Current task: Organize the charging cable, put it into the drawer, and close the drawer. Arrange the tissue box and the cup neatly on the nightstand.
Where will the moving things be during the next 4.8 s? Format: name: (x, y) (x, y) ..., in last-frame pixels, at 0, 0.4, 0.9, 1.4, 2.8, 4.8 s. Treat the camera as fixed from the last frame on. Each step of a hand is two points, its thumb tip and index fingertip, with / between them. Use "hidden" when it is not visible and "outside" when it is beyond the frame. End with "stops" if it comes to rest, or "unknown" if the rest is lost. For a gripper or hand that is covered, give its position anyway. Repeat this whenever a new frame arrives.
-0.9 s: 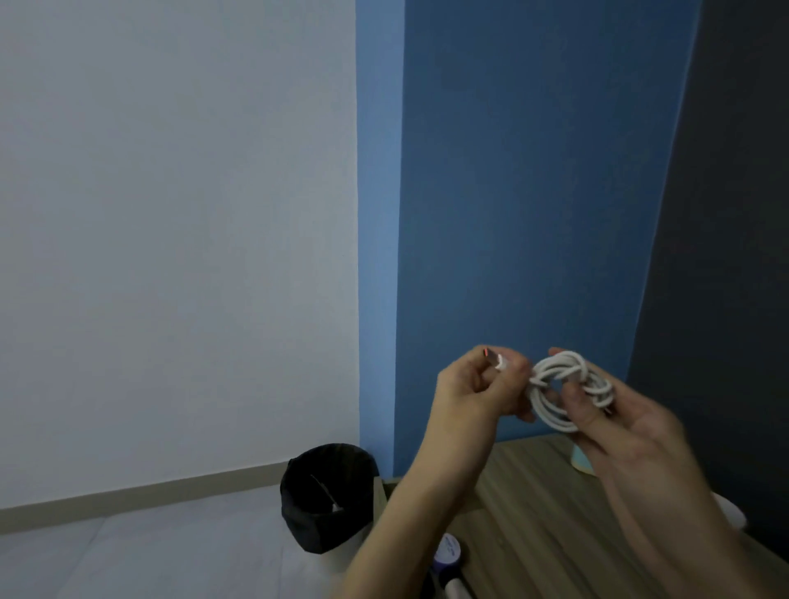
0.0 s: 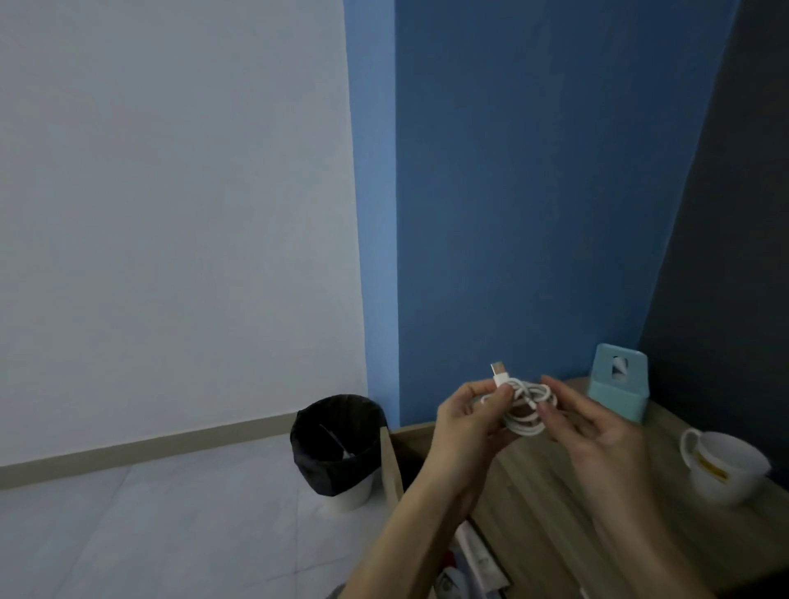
coiled white charging cable: (525, 405) (480, 478) (468, 549) (451, 546) hidden hidden
left hand: (507, 395)/(516, 394) (466, 469)/(479, 473) (447, 521)/(448, 492) (430, 531)/(424, 496) (521, 471)/(487, 468) unknown
right hand: (529, 407)/(535, 379) (487, 477)/(488, 472) (477, 554)/(477, 547) (462, 545)/(457, 543) (653, 496)/(659, 498) unknown

